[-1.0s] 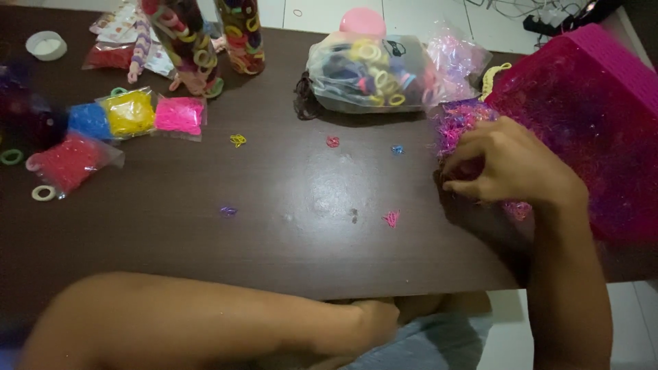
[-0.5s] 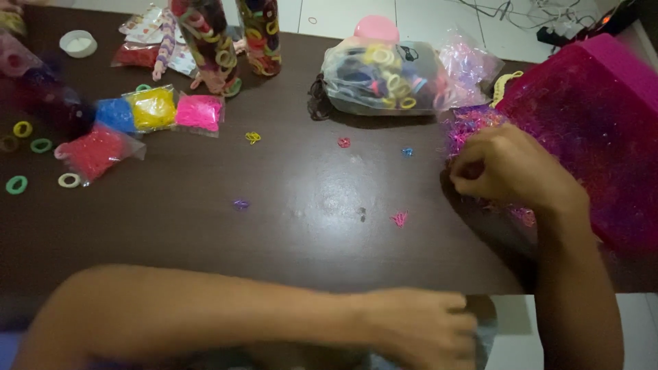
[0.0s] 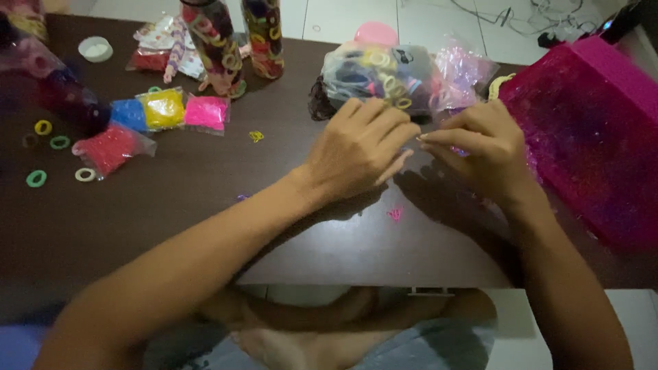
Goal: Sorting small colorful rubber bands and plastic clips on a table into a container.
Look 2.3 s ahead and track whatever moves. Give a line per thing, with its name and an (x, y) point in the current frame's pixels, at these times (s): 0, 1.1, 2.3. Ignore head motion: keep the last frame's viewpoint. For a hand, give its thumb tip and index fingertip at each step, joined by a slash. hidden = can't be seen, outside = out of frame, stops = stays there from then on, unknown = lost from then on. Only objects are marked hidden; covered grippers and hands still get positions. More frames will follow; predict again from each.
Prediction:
small yellow rubber band: (421, 137) (246, 129) (248, 128)
left hand: (413, 151)/(413, 129) (230, 125)/(232, 118) (382, 350)/(374, 346)
right hand: (423, 142)/(427, 143) (425, 146)/(438, 144) (458, 156)/(453, 154)

